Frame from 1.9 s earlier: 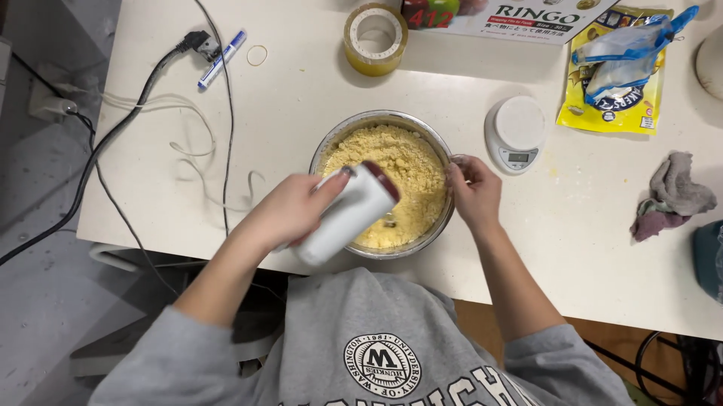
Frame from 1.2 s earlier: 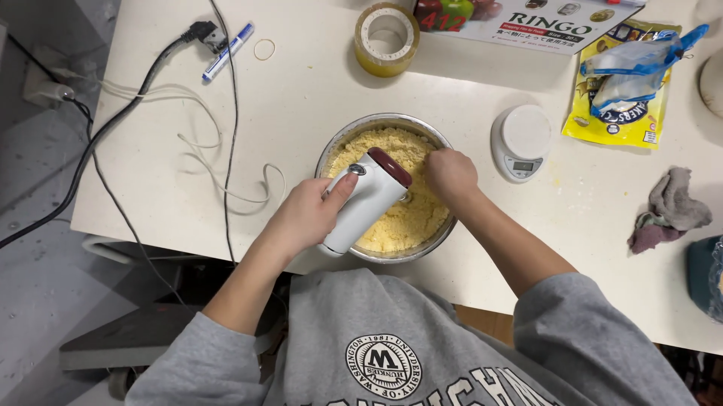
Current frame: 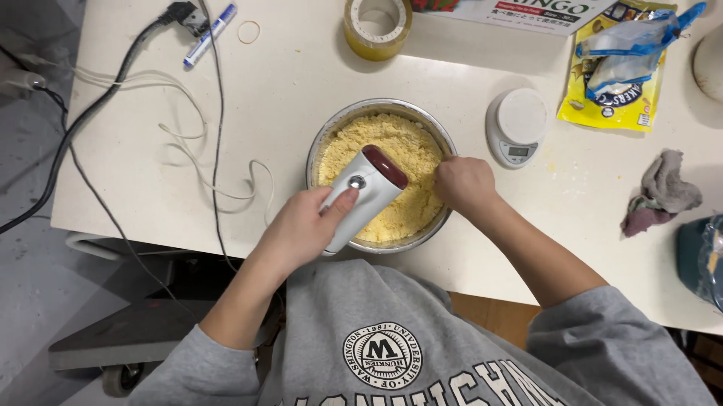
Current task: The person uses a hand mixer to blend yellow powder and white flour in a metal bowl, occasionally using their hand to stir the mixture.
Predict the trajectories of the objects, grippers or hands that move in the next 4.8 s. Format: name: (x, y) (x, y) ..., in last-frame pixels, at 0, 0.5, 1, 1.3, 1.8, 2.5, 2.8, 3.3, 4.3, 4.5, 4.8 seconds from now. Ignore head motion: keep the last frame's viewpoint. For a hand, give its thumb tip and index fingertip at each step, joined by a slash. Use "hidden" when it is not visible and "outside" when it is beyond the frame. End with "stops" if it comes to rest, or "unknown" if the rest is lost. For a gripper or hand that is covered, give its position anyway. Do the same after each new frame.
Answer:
white hand mixer with dark red front: (361, 196) (367, 197) (367, 195) (367, 196) (366, 193) (358, 196) (360, 194) (360, 194) (366, 195) (399, 213) (323, 230)
left hand: (354, 191)/(344, 216) (360, 192)/(345, 225) (360, 192)/(347, 222) (360, 192)/(349, 222) (360, 192)/(348, 214) (353, 189)/(343, 212) (353, 189)/(343, 215) (354, 188)/(346, 213) (353, 194)/(351, 222) (385, 213)/(379, 244) (311, 222)/(303, 241)
right hand: (440, 181)/(445, 182) (437, 181)/(439, 183) (430, 193)/(432, 190) (434, 197)/(434, 190) (443, 208)/(444, 209) (434, 201)/(438, 198) (436, 204)/(437, 201) (436, 204)/(439, 205) (434, 183)/(436, 178) (436, 168)/(461, 139) (441, 164)/(477, 135)

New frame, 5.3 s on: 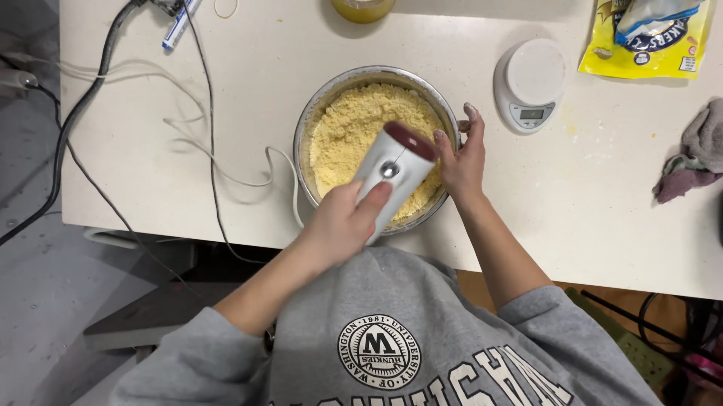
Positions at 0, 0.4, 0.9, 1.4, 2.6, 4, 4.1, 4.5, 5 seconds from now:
white hand mixer with dark red front: (391, 180) (340, 182) (367, 121) (365, 90) (320, 147) stops
left hand: (378, 184)/(377, 211) (322, 152)/(317, 194) (367, 81)/(351, 119) (365, 33)/(345, 96) (324, 131)/(296, 153) (325, 130)/(299, 157) (325, 130)/(300, 157) (325, 130)/(301, 156) (327, 128)/(307, 153)
right hand: (437, 135)/(468, 109) (444, 133)/(464, 111) (446, 139)/(461, 117) (443, 138)/(460, 117) (429, 173)/(431, 170) (389, 153)/(399, 153) (390, 151)/(399, 153) (399, 150)/(404, 149) (386, 148)/(399, 154)

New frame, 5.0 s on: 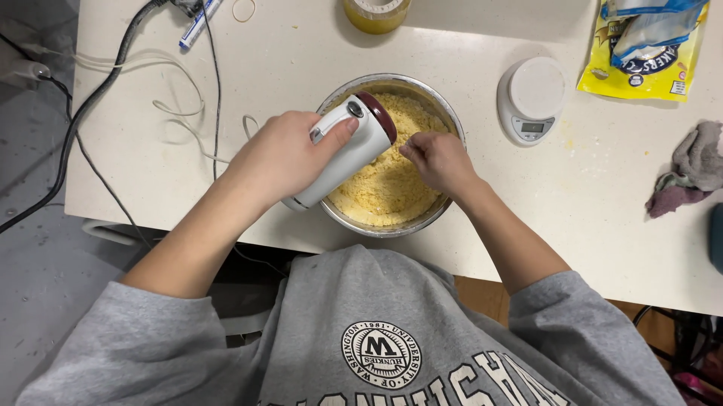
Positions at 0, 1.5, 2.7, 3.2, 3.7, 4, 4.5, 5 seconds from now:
white hand mixer with dark red front: (343, 148) (348, 148) (313, 168) (307, 202) (329, 200) (346, 207) (333, 208) (329, 208)
left hand: (354, 124)/(329, 149) (364, 127)/(332, 154) (319, 160)/(289, 174) (308, 189)/(276, 228) (332, 179)/(303, 227) (343, 187)/(317, 236) (332, 185)/(302, 234) (332, 188)/(304, 236)
right hand: (401, 149)/(414, 156) (390, 192)/(394, 193) (430, 159)/(452, 119) (444, 145)/(474, 114) (446, 138)/(471, 109) (445, 138)/(470, 110) (415, 194)/(420, 181) (391, 210)/(399, 205)

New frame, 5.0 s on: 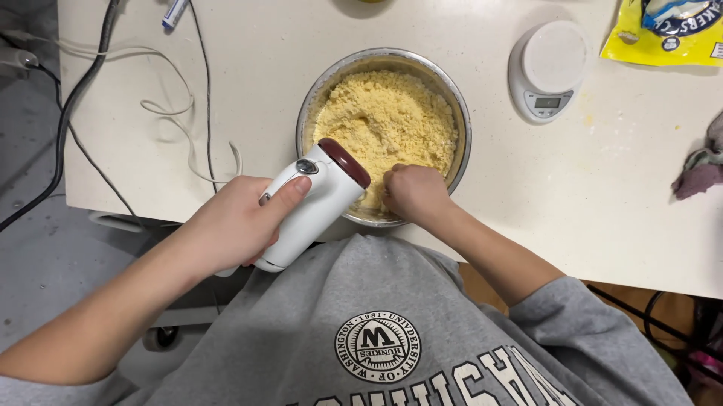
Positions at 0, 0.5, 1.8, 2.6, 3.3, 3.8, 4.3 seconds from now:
white hand mixer with dark red front: (308, 202) (305, 207) (361, 205) (286, 152) (298, 191) (371, 145) (322, 106)
left hand: (309, 181)/(284, 232) (299, 183)/(280, 233) (363, 179)/(348, 227) (291, 133)/(267, 151) (312, 178)/(280, 195) (360, 133)/(344, 151) (310, 76)/(289, 103)
right hand: (387, 195)/(395, 189) (398, 149)/(403, 159) (449, 113)/(478, 83) (451, 108)/(467, 95) (448, 111)/(465, 100) stops

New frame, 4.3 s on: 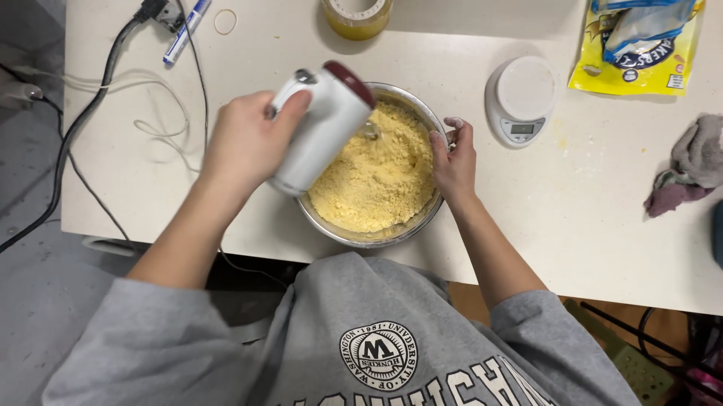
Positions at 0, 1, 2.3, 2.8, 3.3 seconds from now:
white hand mixer with dark red front: (317, 126) (275, 162) (326, 170) (325, 172) (332, 175)
left hand: (307, 99)/(288, 124) (283, 147)/(253, 165) (325, 177)/(299, 187) (325, 174)/(300, 185) (327, 176)/(305, 186)
right hand: (433, 132)/(447, 121) (430, 133)/(452, 117) (407, 200)/(410, 203) stops

